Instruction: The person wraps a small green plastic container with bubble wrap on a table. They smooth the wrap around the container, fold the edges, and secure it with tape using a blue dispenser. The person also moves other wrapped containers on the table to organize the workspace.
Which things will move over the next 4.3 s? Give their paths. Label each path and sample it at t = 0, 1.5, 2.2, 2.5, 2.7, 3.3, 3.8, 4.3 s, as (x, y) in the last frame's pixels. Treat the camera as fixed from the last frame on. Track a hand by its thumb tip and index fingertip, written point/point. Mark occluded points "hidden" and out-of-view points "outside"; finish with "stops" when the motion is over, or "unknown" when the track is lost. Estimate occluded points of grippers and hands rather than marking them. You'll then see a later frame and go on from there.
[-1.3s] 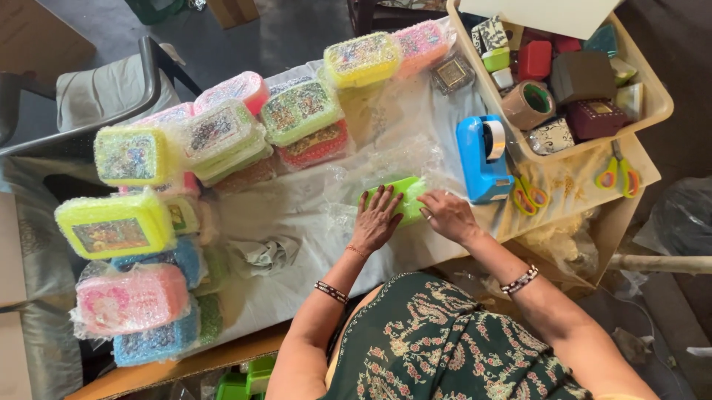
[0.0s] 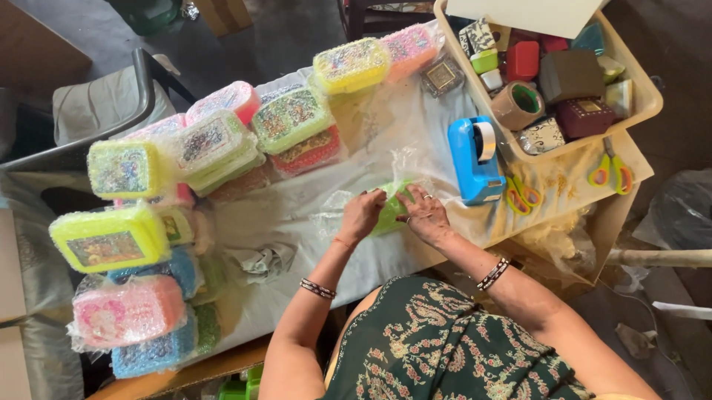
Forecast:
left hand: (382, 204)/(382, 200) (393, 224)/(397, 208) (394, 224)/(397, 207) (394, 224)/(396, 207) (388, 227)/(388, 205) (295, 232)/(296, 227) (435, 380)/(477, 328) unknown
right hand: (396, 221)/(397, 193) (413, 189)/(386, 177) (436, 196)/(432, 188) (393, 229)/(390, 190) stops

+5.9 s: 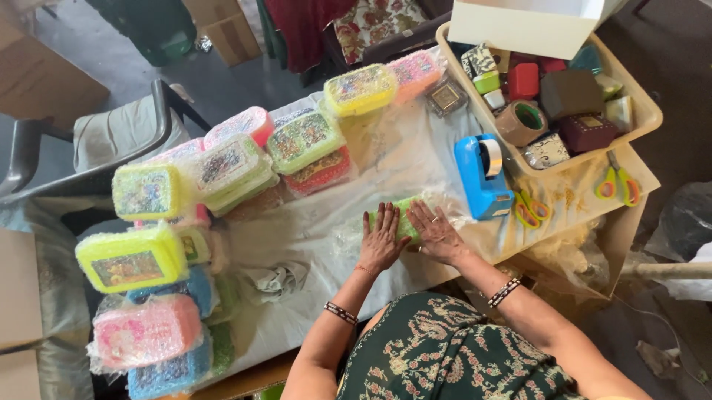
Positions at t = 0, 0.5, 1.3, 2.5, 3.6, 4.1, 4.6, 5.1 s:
right hand: (407, 244)/(407, 205) (425, 245)/(428, 209) (492, 178)/(493, 185) (494, 192)/(490, 201) (504, 206)/(500, 215) (507, 210)/(505, 212) (427, 213)/(427, 221) (406, 216)/(410, 221)

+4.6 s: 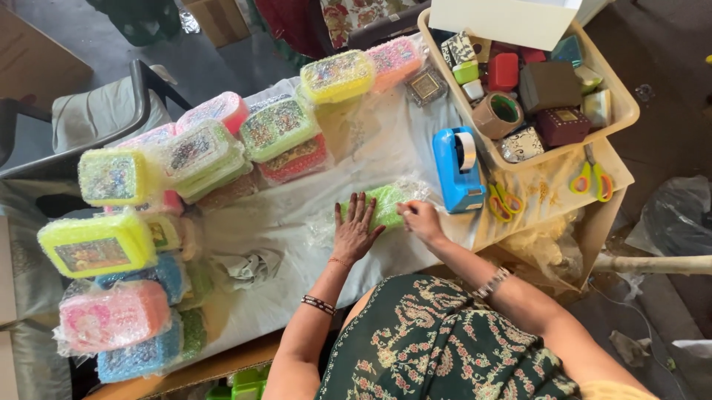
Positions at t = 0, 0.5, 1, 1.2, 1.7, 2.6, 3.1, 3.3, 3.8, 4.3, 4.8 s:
small green plastic container: (375, 209) (370, 208) (372, 208) (373, 207) (373, 209) (376, 212) (374, 222) (372, 226) (368, 199) stops
left hand: (384, 227)/(372, 198) (382, 228)/(376, 200) (384, 227)/(378, 201) (384, 228)/(377, 201) (384, 228)/(377, 201) (374, 212)/(363, 188) (370, 217)/(351, 204) (373, 224)/(354, 218) (363, 203)/(359, 209) (362, 260)/(379, 235) (369, 249)/(376, 239)
right hand: (399, 207)/(400, 215) (379, 209)/(383, 214) (383, 215)/(392, 226) (389, 219)/(401, 234) (401, 227)/(406, 229) (410, 249)/(392, 224) (406, 249)/(394, 227) (406, 249)/(398, 230) (407, 231)/(409, 214) (406, 243)/(390, 224) (397, 232)/(376, 221)

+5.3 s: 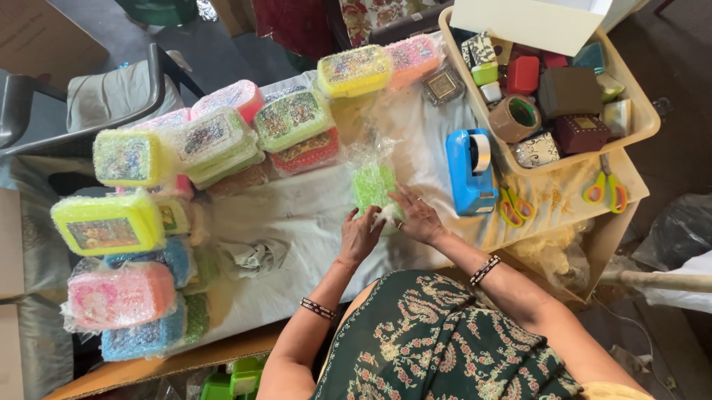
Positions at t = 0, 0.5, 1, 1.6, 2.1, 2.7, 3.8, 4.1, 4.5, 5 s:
small green plastic container: (375, 192) (376, 193) (381, 200) (381, 206) stops
clear bubble wrap sheet: (375, 187) (376, 185) (381, 193) (382, 198) (383, 201) (383, 200) (392, 199) stops
left hand: (383, 221)/(379, 210) (383, 213)/(363, 191) (383, 219)/(358, 200) (383, 229)/(375, 226) (383, 225)/(362, 214) (383, 226)/(372, 225) (382, 215)/(366, 208) (383, 215)/(378, 214) stops
right hand: (391, 219)/(388, 197) (389, 221)/(390, 192) (387, 222)/(392, 198) (390, 227)/(398, 206) (390, 228)/(400, 210) (387, 221)/(399, 198) (391, 219)/(408, 206) (390, 219)/(407, 207) (391, 217)/(406, 208) (474, 177)/(475, 177)

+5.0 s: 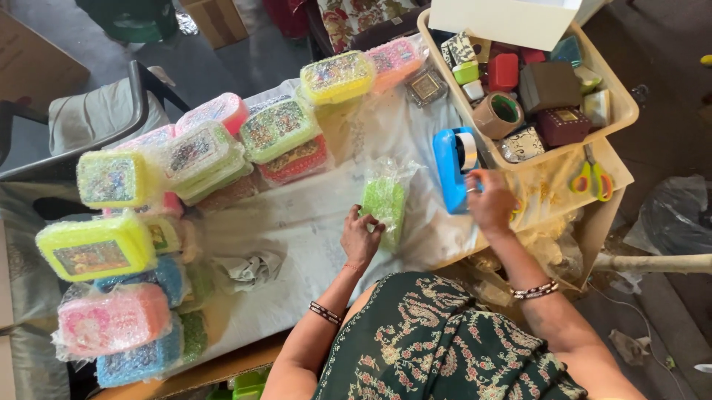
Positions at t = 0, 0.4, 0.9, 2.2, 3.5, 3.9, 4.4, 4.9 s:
left hand: (383, 226)/(377, 223) (382, 227)/(376, 223) (382, 227)/(375, 223) (382, 227)/(375, 223) (382, 226)/(375, 222) (382, 226)/(368, 211) (382, 228)/(377, 217) (384, 228)/(378, 217)
right hand: (467, 176)/(468, 176) (466, 179)/(475, 185) (479, 169)/(479, 175) (480, 201)/(477, 211) (381, 216)/(392, 217) (379, 220)/(393, 218) (382, 220)/(401, 215) (393, 218)/(406, 219)

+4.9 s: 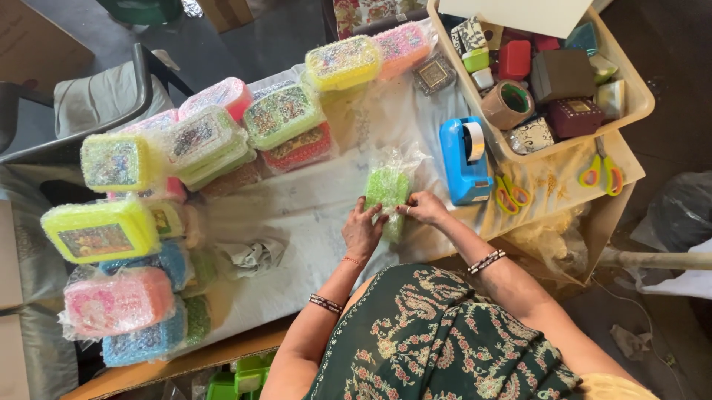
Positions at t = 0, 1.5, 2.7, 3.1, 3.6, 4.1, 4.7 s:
small green plastic container: (386, 201) (397, 209) (407, 184) (399, 193) (395, 196) stops
clear bubble wrap sheet: (388, 194) (387, 201) (407, 195) (403, 200) (398, 205) (400, 198) (400, 192)
left hand: (386, 219)/(381, 208) (365, 200)/(365, 200) (390, 228)/(396, 203) (397, 239)/(415, 232) (386, 247)/(409, 227) (387, 203)/(375, 186) (396, 203)/(383, 177)
right hand: (396, 210)/(409, 211) (421, 205)/(414, 184) (435, 168)/(421, 165) (429, 188)/(418, 179) (434, 237)/(413, 218) (422, 200)/(408, 191) (415, 191)/(415, 190)

